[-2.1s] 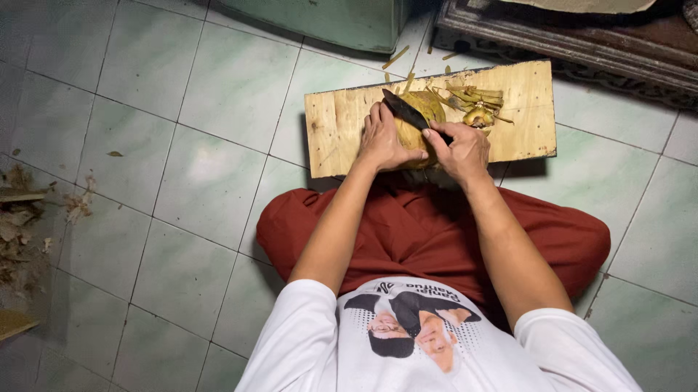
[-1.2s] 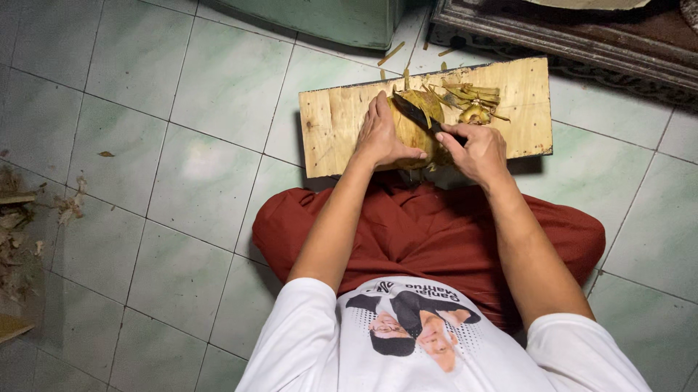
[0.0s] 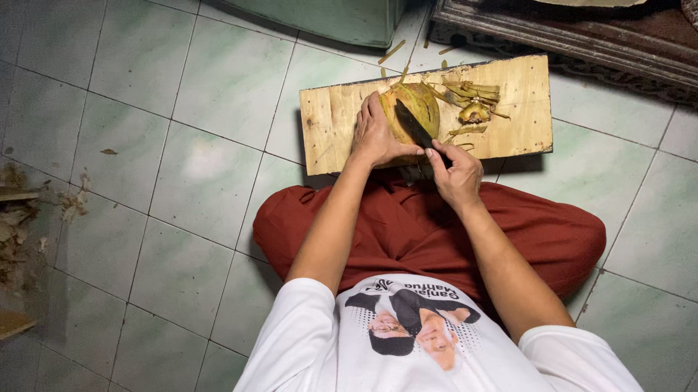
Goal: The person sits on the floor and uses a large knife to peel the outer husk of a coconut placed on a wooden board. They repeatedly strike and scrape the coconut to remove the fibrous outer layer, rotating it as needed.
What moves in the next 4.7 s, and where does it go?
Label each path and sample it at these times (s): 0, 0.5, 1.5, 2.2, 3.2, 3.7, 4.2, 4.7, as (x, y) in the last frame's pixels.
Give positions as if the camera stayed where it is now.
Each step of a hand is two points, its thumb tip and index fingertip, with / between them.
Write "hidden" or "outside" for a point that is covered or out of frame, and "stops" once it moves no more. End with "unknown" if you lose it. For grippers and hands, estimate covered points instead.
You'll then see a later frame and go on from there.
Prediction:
large black-bladed knife: (425, 140) (431, 110) (429, 145) (434, 136) (425, 117) (421, 117) (416, 140) (400, 129)
left hand: (420, 154)/(373, 91) (420, 154)/(377, 94) (421, 158)/(377, 97) (424, 155)/(369, 88) (426, 157)/(376, 96) (427, 154)/(369, 108) (424, 147)/(374, 107) (410, 137)/(374, 106)
right hand: (430, 150)/(436, 142) (434, 116)/(441, 112) (436, 157)/(442, 149) (443, 147)/(450, 143) (431, 125)/(443, 123) (421, 127)/(429, 119) (414, 151)/(424, 144) (394, 141)/(407, 132)

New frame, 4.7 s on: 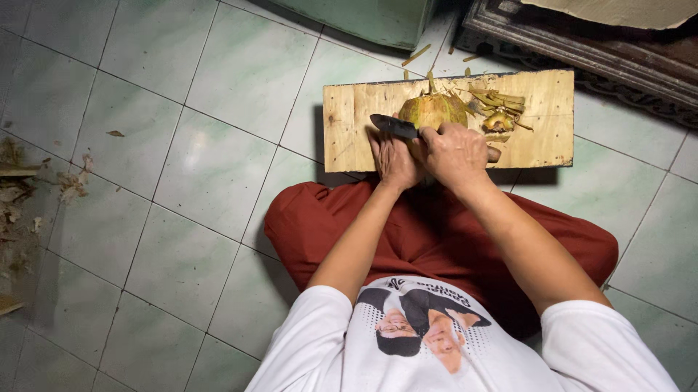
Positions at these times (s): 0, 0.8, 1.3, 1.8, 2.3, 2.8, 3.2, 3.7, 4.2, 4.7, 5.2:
large black-bladed knife: (420, 133) (432, 127) (436, 120) (436, 114) (437, 119) (439, 149) (428, 139) (428, 128) (431, 115) (434, 107) (439, 127)
left hand: (427, 141)/(393, 108) (441, 153)/(394, 118) (441, 156)/(396, 124) (443, 158)/(392, 113) (444, 157)/(390, 113) (439, 153)/(395, 114) (433, 146)/(392, 109) (441, 159)/(401, 126) (446, 164)/(390, 121) (444, 161)/(389, 114) (442, 160)/(392, 119)
right hand: (413, 144)/(427, 137) (431, 137)/(442, 131) (433, 128)/(444, 122) (436, 121)/(449, 114) (435, 127)/(444, 120) (435, 159)/(444, 151) (424, 150)/(434, 144) (424, 139)/(436, 132) (427, 122)/(439, 117) (430, 111)/(443, 106) (436, 136)/(448, 132)

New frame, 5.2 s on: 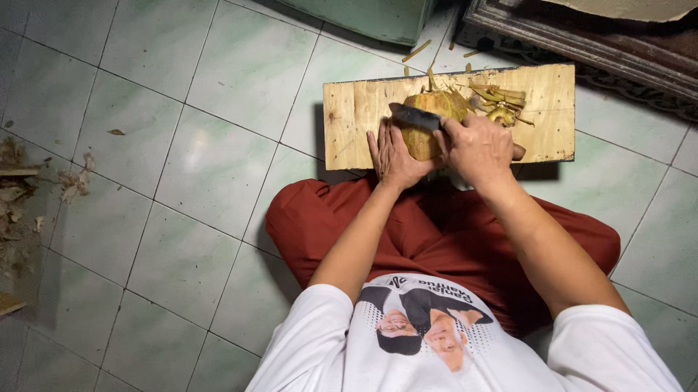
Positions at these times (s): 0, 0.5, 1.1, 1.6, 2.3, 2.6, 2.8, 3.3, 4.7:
large black-bladed knife: (440, 123) (429, 141) (435, 145) (431, 141) (426, 126) (436, 129) (425, 117) (425, 109) (449, 117)
left hand: (443, 156)/(392, 116) (433, 146)/(392, 110) (439, 151)/(393, 114) (436, 151)/(394, 115) (440, 159)/(401, 124) (440, 153)/(393, 120) (444, 164)/(397, 123) (449, 162)/(393, 117) (429, 155)/(402, 101)
right hand: (437, 132)/(449, 128) (431, 153)/(436, 147) (432, 156)/(441, 148) (427, 151)/(438, 144) (422, 136)/(433, 128) (431, 139)/(448, 137) (434, 123)/(435, 120) (429, 110)/(429, 107) (449, 125)/(459, 120)

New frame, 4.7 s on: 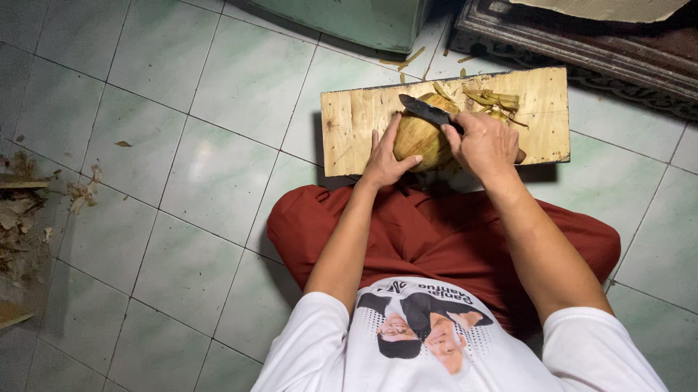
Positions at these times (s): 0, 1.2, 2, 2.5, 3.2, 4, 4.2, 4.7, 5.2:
large black-bladed knife: (446, 120) (432, 124) (465, 120) (441, 140) (441, 138) (440, 135) (436, 130) (450, 131) (440, 130)
yellow-green coconut: (426, 133) (430, 133) (428, 125) (416, 133) stops
left hand: (427, 157)/(399, 105) (449, 165)/(398, 129) (453, 149)/(416, 94) (432, 158)/(408, 108) (429, 160)/(398, 100) stops
right hand: (445, 128)/(455, 122) (429, 127)/(443, 127) (471, 132)/(477, 121) (447, 151)/(451, 141) (451, 155)/(456, 156) (448, 149)/(453, 147) (444, 144)/(449, 144) (461, 149)/(464, 152) (448, 146)/(452, 143)

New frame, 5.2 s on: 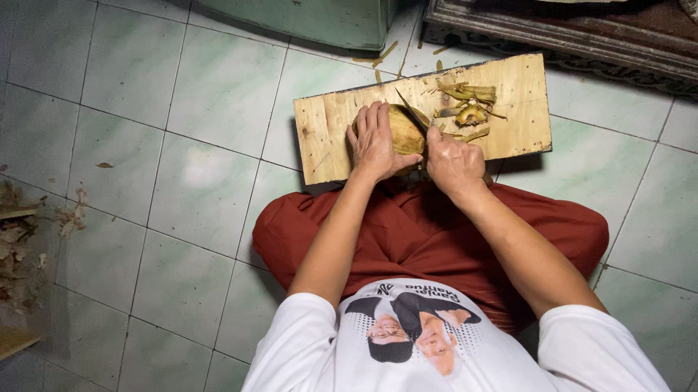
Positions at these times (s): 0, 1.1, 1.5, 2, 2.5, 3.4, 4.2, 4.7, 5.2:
large black-bladed knife: (425, 128) (429, 131) (434, 135) (432, 127) (430, 121) (430, 118) (432, 131) (445, 140) (445, 143)
right hand: (435, 145)/(439, 141) (436, 151)/(441, 145) (435, 150)/(444, 148) (431, 141)/(442, 141) (429, 137)/(439, 135) (430, 133)/(440, 128) (431, 144)/(440, 143) (437, 160)/(435, 147) (443, 161)/(440, 146)

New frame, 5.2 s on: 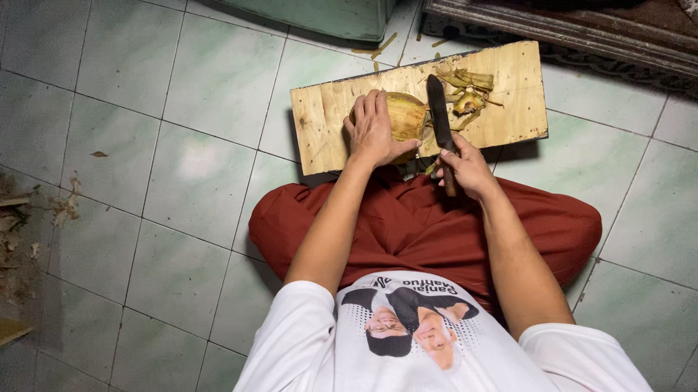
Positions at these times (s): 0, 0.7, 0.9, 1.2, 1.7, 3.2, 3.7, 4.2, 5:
large black-bladed knife: (443, 133) (429, 129) (425, 128) (425, 126) (427, 124) (425, 127) (431, 130) (425, 126) (422, 133)
left hand: (416, 145)/(382, 92) (421, 122)/(392, 86) (415, 104)/(398, 112) (415, 102)/(400, 111) (414, 102)/(406, 101) (425, 123)/(413, 132) (418, 120)/(416, 133) (408, 115)/(410, 125) (412, 113)/(411, 134)
right hand: (441, 151)/(438, 136) (434, 157)/(444, 135) (424, 156)/(437, 140) (423, 155)/(437, 141) (433, 153)/(444, 139) (432, 158)/(439, 140) (434, 155)/(451, 144) (436, 151)/(445, 129) (429, 155)/(452, 130)

